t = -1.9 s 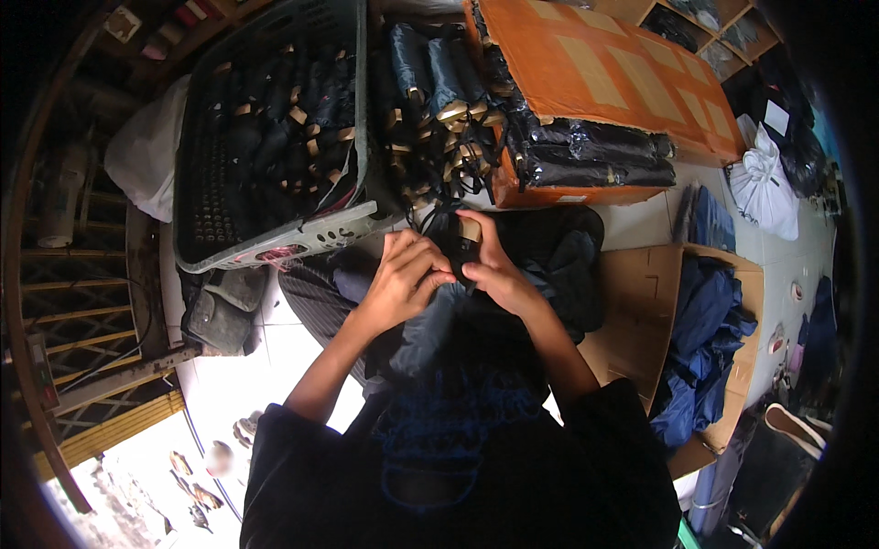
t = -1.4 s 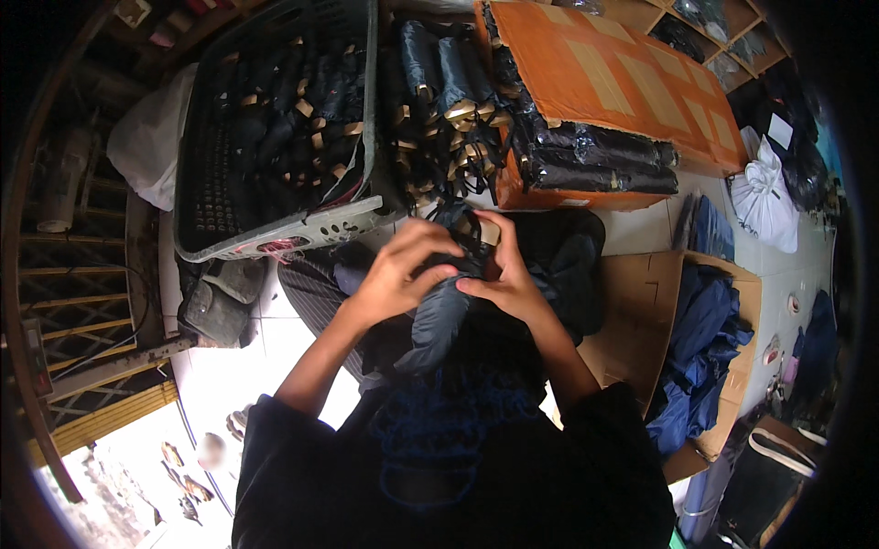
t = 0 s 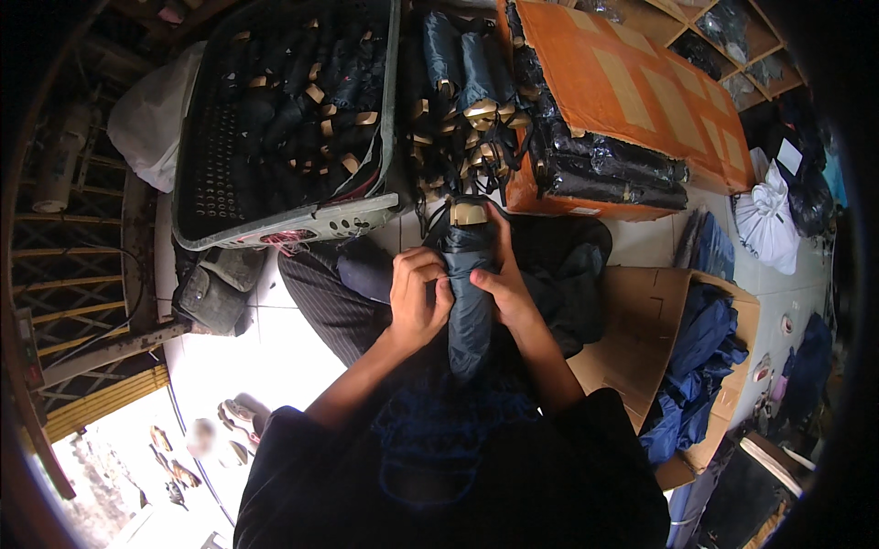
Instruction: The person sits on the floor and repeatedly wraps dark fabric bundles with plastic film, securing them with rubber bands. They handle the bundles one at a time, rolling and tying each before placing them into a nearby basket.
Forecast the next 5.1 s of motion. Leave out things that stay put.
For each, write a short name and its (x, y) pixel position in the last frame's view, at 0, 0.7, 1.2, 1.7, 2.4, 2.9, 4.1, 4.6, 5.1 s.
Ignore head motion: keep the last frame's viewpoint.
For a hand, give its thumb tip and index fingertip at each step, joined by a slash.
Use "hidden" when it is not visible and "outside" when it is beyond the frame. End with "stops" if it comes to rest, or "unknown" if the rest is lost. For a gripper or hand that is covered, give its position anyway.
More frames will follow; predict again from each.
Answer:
folded umbrella in blue-grey sleeve: (470, 285) (468, 301) (473, 301) (465, 293) (482, 298) (473, 300) (465, 305) (432, 279) (435, 295)
left hand: (441, 271)/(438, 269) (453, 284)/(445, 281) (460, 276)/(449, 274) (458, 256)/(451, 252) (468, 273)/(463, 261) (463, 269)/(454, 269) (462, 229)/(453, 234) (414, 203)/(427, 211) (442, 224)/(451, 234)
right hand: (467, 275)/(485, 202) (467, 271)/(484, 215) (465, 287)/(485, 214) (483, 246)/(487, 201) (493, 265)/(488, 201) (495, 286)/(474, 213) (483, 277)/(468, 209) (463, 251)/(467, 239) (471, 272)/(477, 265)

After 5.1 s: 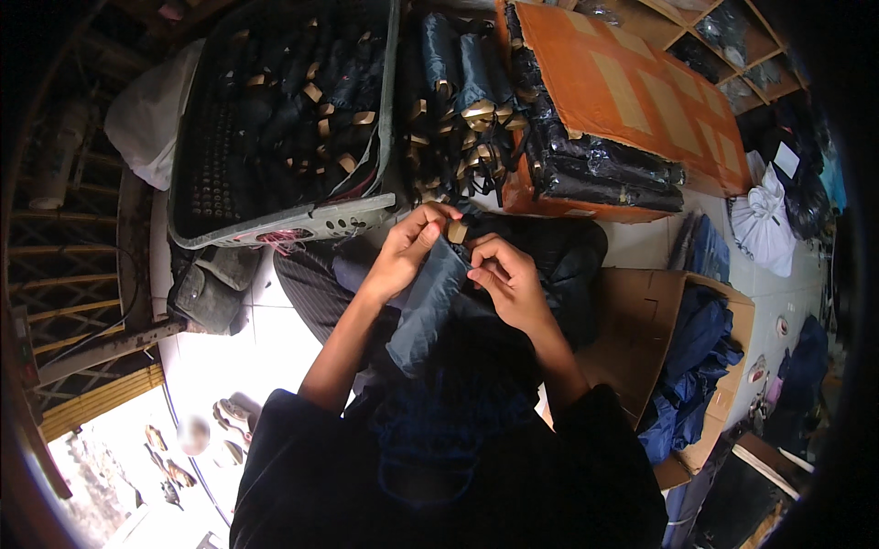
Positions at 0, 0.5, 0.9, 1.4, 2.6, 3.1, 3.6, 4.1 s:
folded umbrella in blue-grey sleeve: (431, 295) (424, 299) (420, 303) (413, 316) (478, 267) (479, 278) (469, 284) (465, 294)
left hand: (439, 225)/(448, 234) (436, 229)/(447, 237) (441, 255)/(438, 260) (434, 260)/(433, 263) (468, 290)/(464, 248) (458, 271)/(463, 257) (449, 279)/(444, 274) (441, 294)/(441, 286)
right hand: (467, 273)/(474, 266) (459, 270)/(462, 267) (454, 281)/(459, 280) (447, 296)/(453, 289) (528, 247)/(492, 241) (470, 291)/(479, 248) (462, 297)/(480, 278) (462, 317)/(476, 298)

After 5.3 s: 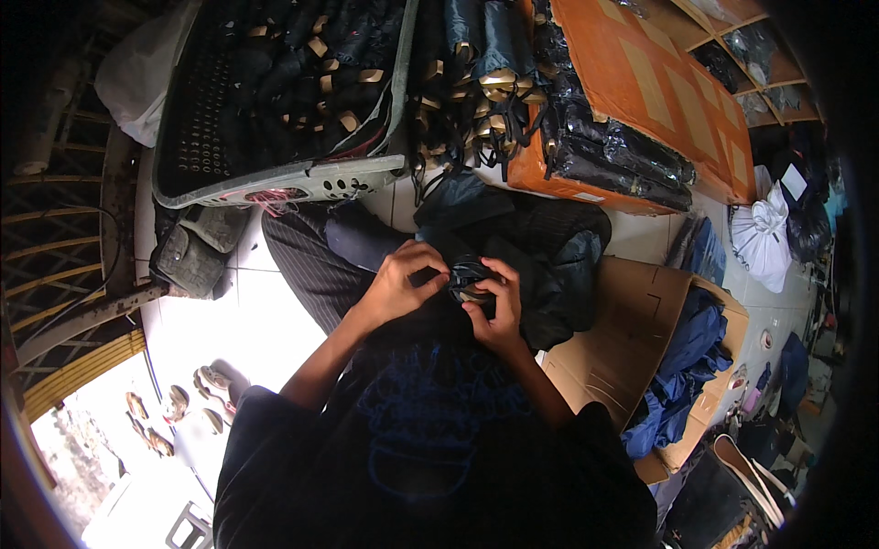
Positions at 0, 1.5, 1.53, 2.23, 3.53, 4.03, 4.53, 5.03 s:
folded umbrella in blue-grey sleeve: (467, 277) (454, 244) (453, 242) (504, 8) (509, 34) stops
blue-grey fabric umbrella sleeve: hidden hidden hidden (473, 199) (406, 234) (419, 271) (405, 272) (408, 283)
left hand: (443, 281)/(442, 271) (448, 277)/(448, 273) (449, 277)/(448, 273) (455, 223)/(459, 212) (374, 234)/(363, 222) (391, 242)/(385, 221) (398, 236)/(396, 217) (389, 218)/(391, 210)
right hand: (463, 302)/(479, 284) (443, 291)/(470, 253) (443, 290)/(471, 253) (498, 10)/(513, 2) (435, 233)/(432, 218) (421, 248)/(435, 229) (422, 256)/(432, 235) (433, 214)/(434, 223)

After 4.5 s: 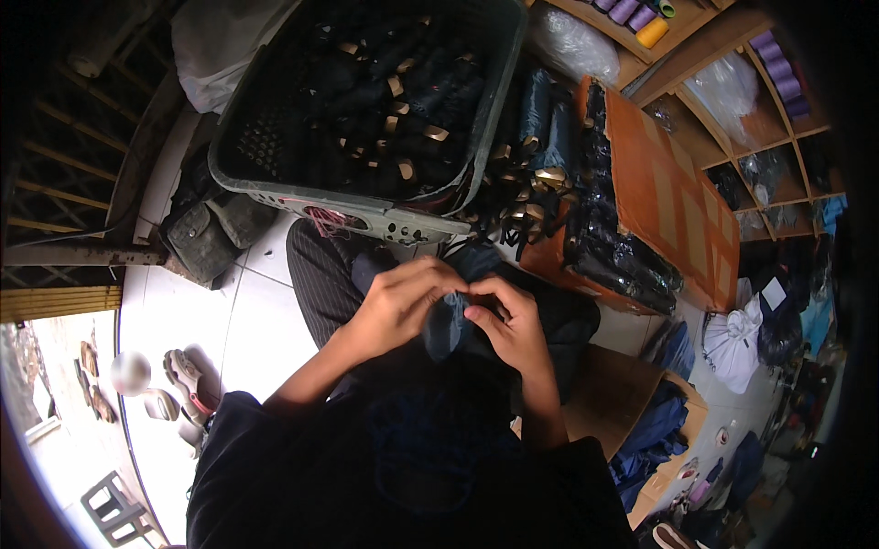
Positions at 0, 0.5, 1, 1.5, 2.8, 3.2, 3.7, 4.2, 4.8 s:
blue-grey fabric umbrella sleeve: (446, 324) (444, 333) (454, 304) (475, 306) (544, 322) (514, 322) (477, 260) (483, 306) (487, 309)
folded dark umbrella with white logo: hidden hidden hidden (446, 78) (533, 261) (512, 276) (516, 320) (499, 373) (505, 372)
left hand: (449, 292)/(455, 276) (445, 274)/(447, 268) (468, 250)/(457, 233) (436, 109)/(420, 90) (560, 239)/(565, 188) (497, 364)/(525, 335) (446, 277)/(460, 260) (474, 326)/(489, 313) (470, 340)/(485, 329)
right hand: (463, 314)/(473, 297) (481, 281)/(476, 288) (488, 278)/(484, 261) (500, 288)/(497, 273) (591, 279)/(534, 249) (548, 267)/(526, 263) (537, 324)/(522, 292) (504, 384)/(494, 351) (505, 380)/(510, 337)

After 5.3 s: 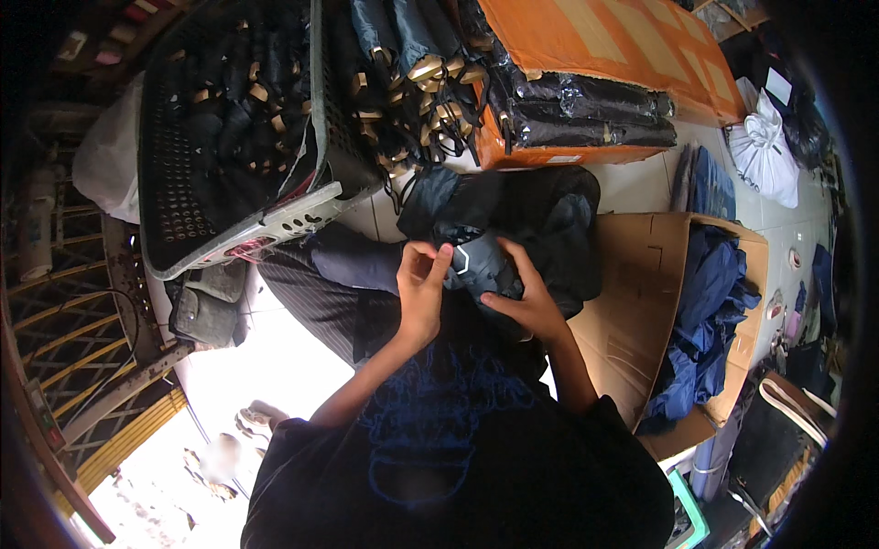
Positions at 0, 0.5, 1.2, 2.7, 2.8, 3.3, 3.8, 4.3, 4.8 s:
blue-grey fabric umbrella sleeve: (460, 220) (472, 203) (439, 203) (435, 189) (438, 186) (432, 179) (426, 181) (399, 191) (395, 181)
folded dark umbrella with white logo: (490, 279) (483, 278) (492, 283) (500, 262) (492, 259) (476, 265) (457, 262) (450, 261) (443, 251)
left hand: (449, 253)/(440, 251) (436, 236)/(441, 224) (442, 255)/(440, 250) (463, 252)/(460, 246) (452, 250)/(442, 236) (458, 258)/(461, 231) (432, 207)/(455, 209) (439, 232)/(451, 218) (455, 255)/(473, 224)
right hand: (485, 300)/(497, 240) (487, 309)/(490, 247) (491, 298)/(494, 245) (495, 287)/(501, 231) (489, 287)/(497, 233) (471, 298)/(497, 222) (462, 288)/(467, 231) (476, 264)/(453, 252) (482, 263)/(456, 247)

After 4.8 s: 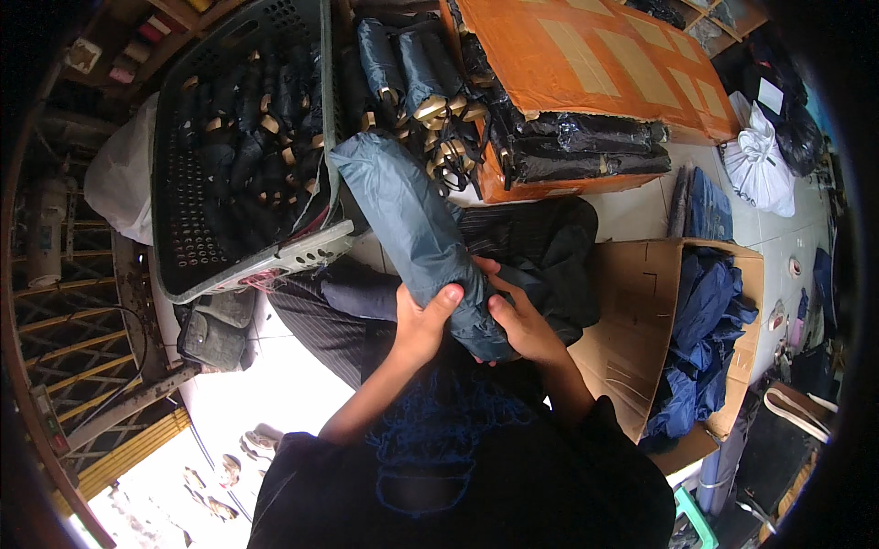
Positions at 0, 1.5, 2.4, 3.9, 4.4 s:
blue-grey fabric umbrella sleeve: (402, 220) (381, 232) (388, 227) (429, 182) (363, 208)
folded dark umbrella with white logo: (448, 285) (415, 274) (419, 267) (446, 227) (394, 244)
left hand: (459, 290)/(476, 260) (447, 285)/(441, 246) (455, 288)/(450, 254) (483, 351)/(448, 316) (428, 251)/(419, 227)
right hand: (485, 296)/(460, 280) (443, 310)/(431, 307) (441, 307)/(435, 299) (459, 268)/(457, 260) (438, 289)/(434, 276)

